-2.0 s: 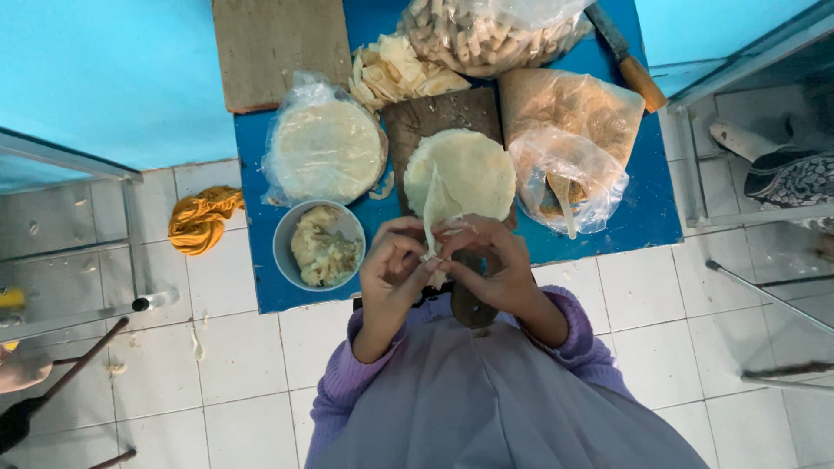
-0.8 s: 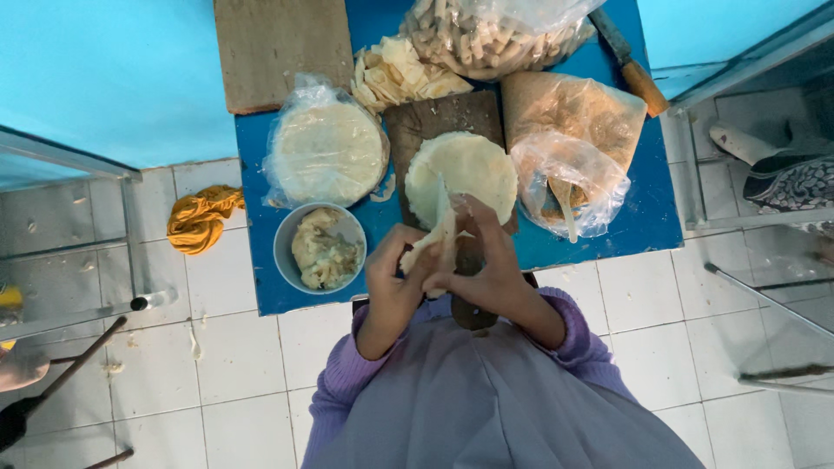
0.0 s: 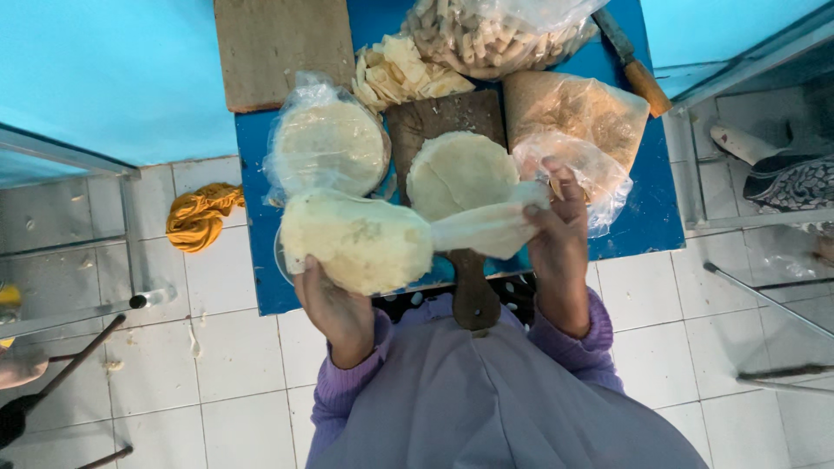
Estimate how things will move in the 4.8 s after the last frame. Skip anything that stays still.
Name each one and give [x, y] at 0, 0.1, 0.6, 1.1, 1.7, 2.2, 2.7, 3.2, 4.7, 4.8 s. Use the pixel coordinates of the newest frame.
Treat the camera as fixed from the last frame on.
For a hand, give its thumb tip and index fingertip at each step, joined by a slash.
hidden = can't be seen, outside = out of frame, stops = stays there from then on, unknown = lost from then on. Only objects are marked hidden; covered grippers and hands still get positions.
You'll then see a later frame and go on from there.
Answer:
thin bunch of round pastry wrappers: [354, 241] [328, 251] [329, 258] [343, 258] [369, 256] [420, 236] [444, 226] [445, 226] [419, 262] [411, 265]
round pale pastry wrapper: [495, 224] [525, 211] [469, 181] stops
left hand: [306, 262]/[307, 227] [282, 274]/[283, 235] [286, 283]/[281, 247] [301, 278]/[296, 241] [334, 270]/[331, 236] [381, 246]/[391, 219] [435, 252]/[426, 216] [441, 252]/[431, 234] [391, 254]/[395, 244] [376, 255]/[383, 241]
right hand: [530, 212]/[550, 161] [556, 205]/[583, 156] [468, 221]/[451, 197] [461, 203]/[455, 182] [434, 160]/[417, 133] [456, 254]/[461, 202] [459, 251]/[470, 207] [457, 248]/[465, 197] [486, 234]/[504, 168] [493, 226]/[511, 166]

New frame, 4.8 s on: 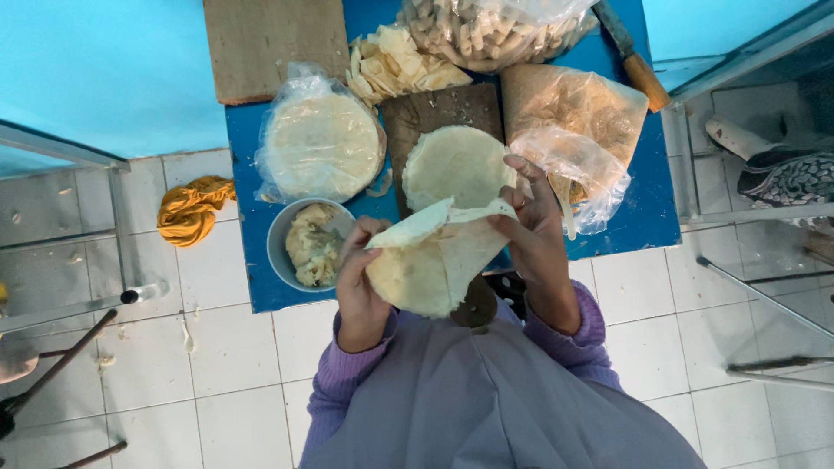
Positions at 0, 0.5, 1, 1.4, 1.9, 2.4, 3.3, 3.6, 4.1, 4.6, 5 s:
thin bunch of round pastry wrappers: [407, 261] [303, 263] [311, 267] [323, 264] [326, 265] [335, 266] [437, 249] [439, 251] [442, 252] [440, 255] [446, 248]
round pale pastry wrapper: [474, 244] [535, 208] [460, 174] stops
left hand: [371, 250]/[378, 236] [262, 279]/[275, 233] [274, 291]/[285, 240] [284, 288]/[299, 237] [287, 290]/[301, 240] [302, 289]/[310, 239] [422, 249]/[423, 240] [423, 254]/[428, 252] [427, 270]/[423, 268] [426, 251]/[422, 245] [442, 261]/[433, 245]
right hand: [489, 221]/[507, 160] [544, 198]/[568, 151] [468, 227]/[443, 198] [449, 230]/[441, 194] [507, 202]/[512, 165] [512, 190]/[521, 151] [432, 284]/[446, 233] [438, 299]/[449, 236] [458, 250]/[469, 207] [465, 243]/[478, 203] [438, 279]/[460, 202]

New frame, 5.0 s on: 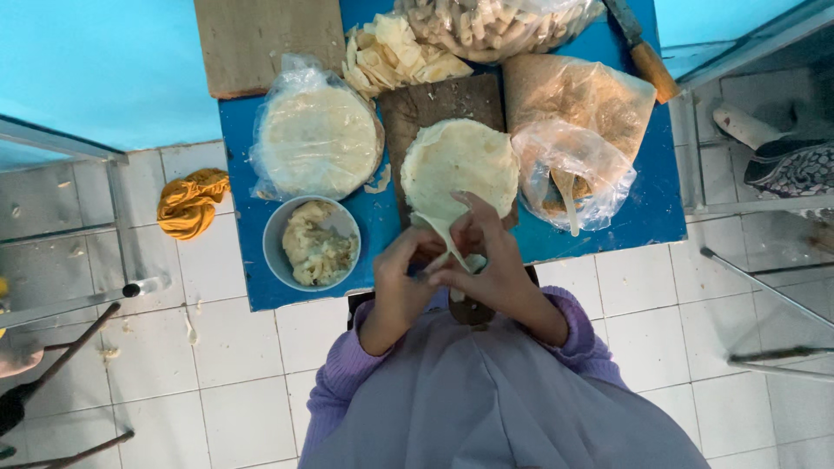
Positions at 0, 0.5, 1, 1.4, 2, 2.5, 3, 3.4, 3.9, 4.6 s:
thin bunch of round pastry wrappers: [446, 244] [405, 250] [323, 260] [331, 227] [339, 248] [426, 246] [437, 232] [464, 261] [423, 217] [439, 215]
round pale pastry wrapper: hidden [479, 238] [566, 213] [541, 190] [459, 175] stops
left hand: [442, 256]/[433, 240] [370, 254]/[369, 232] [307, 253]/[295, 217] [303, 233]/[283, 193] [317, 256]/[297, 214] [404, 243]/[411, 225] [428, 249]/[433, 246] [420, 243]/[409, 194] [417, 247]/[411, 237] [456, 260]/[436, 248]
right hand: [438, 275]/[461, 197] [505, 212]/[526, 166] [602, 200]/[645, 156] [581, 181]/[628, 143] [476, 224]/[450, 199] [432, 279]/[452, 231] [442, 285]/[467, 230] [499, 236]/[505, 187] [480, 218]/[511, 169] [463, 239]/[473, 201]

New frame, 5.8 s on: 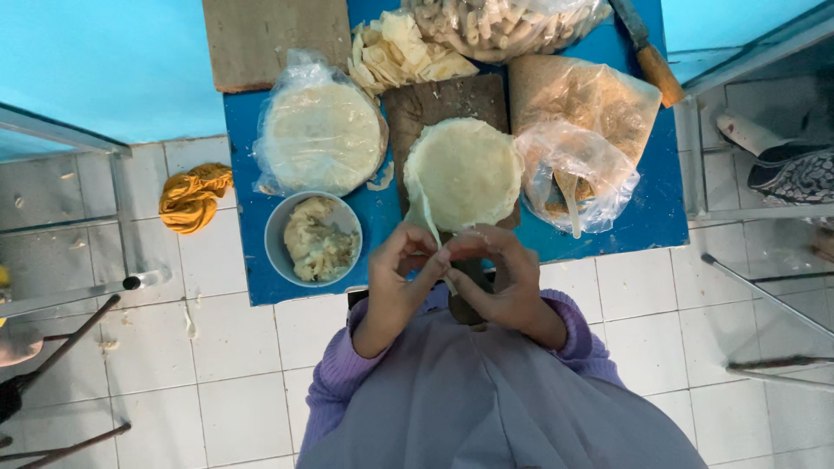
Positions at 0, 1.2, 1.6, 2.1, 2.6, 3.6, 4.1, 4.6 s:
thin bunch of round pastry wrappers: [431, 225] [437, 233] [440, 244] [445, 247] [441, 247] [453, 263] [393, 255] [282, 280]
round pale pastry wrapper: hidden hidden hidden hidden hidden hidden [474, 244] [563, 226]
left hand: [443, 252]/[434, 248] [442, 251]/[439, 246] [426, 254]/[417, 252] [408, 252]/[395, 237] [435, 244]/[425, 236] [451, 242]/[449, 236] [354, 239]/[360, 240] [226, 285]/[251, 272]
right hand: [452, 269]/[472, 230] [456, 250]/[468, 212] [469, 231]/[486, 197] [482, 222]/[503, 176] [460, 256]/[476, 208] [465, 264]/[495, 195] [522, 219]/[558, 176] [591, 200]/[635, 160]

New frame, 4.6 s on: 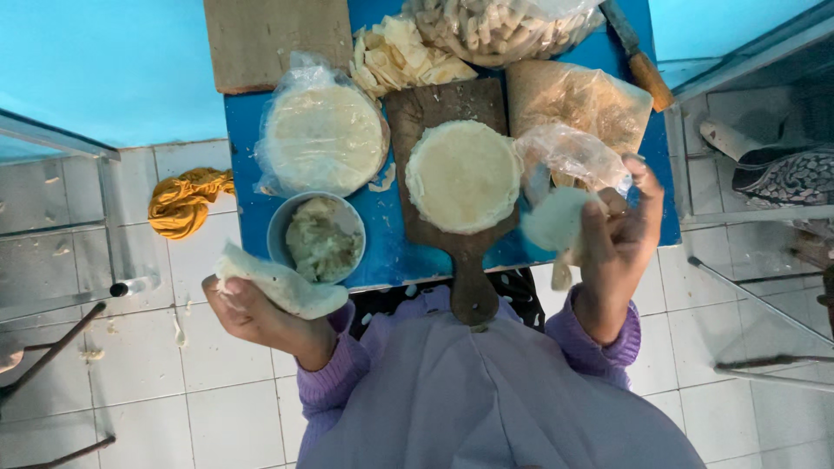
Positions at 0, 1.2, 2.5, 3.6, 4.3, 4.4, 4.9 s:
thin bunch of round pastry wrappers: [280, 283] [459, 266] [462, 173] stops
round pale pastry wrapper: [560, 227] [459, 170] hidden hidden hidden hidden hidden
knife with wooden handle: [635, 53] [635, 53] [635, 53] [541, 195] [488, 201] [488, 201] [473, 187]
left hand: [225, 288]/[249, 275] [461, 246]/[454, 238] [439, 177]/[425, 143] [474, 197]/[440, 151] [474, 206]/[429, 164] stops
right hand: [588, 201]/[629, 162] [480, 238]/[476, 180] [646, 105]/[664, 75] [546, 225]/[558, 178] [510, 242]/[496, 204] [507, 244]/[494, 204] [486, 225]/[477, 187]

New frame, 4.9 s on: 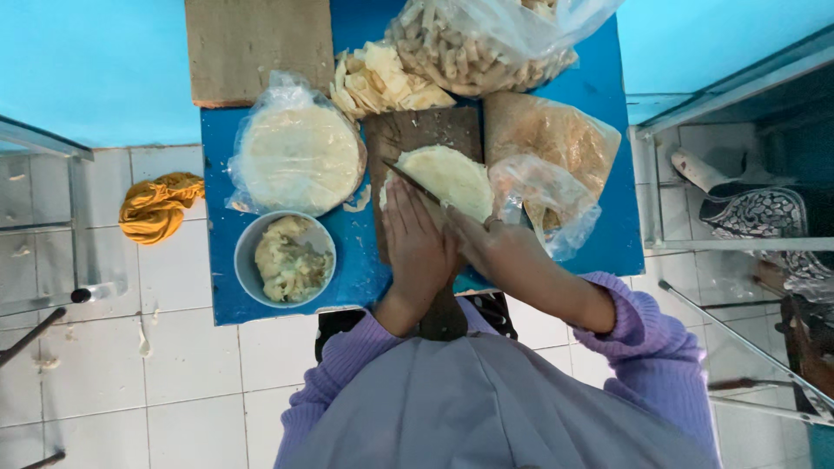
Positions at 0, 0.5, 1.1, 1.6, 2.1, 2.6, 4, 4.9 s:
knife with wooden handle: [450, 208] [457, 214] [439, 205] [453, 214] [469, 231] [463, 231] [474, 232] [479, 240]
left hand: [451, 226]/[407, 186] [449, 224]/[406, 185] [445, 223]/[405, 183] [443, 223]/[400, 182] [439, 222]/[399, 182] [439, 222]/[399, 182] [442, 220]/[397, 172] [434, 249]/[460, 165]
right hand: [462, 246]/[455, 207] [474, 256]/[462, 214] [459, 244]/[444, 206] [472, 255]/[461, 219] [489, 270]/[475, 231] [482, 267]/[466, 232] [494, 272]/[481, 232] [513, 279]/[488, 237]

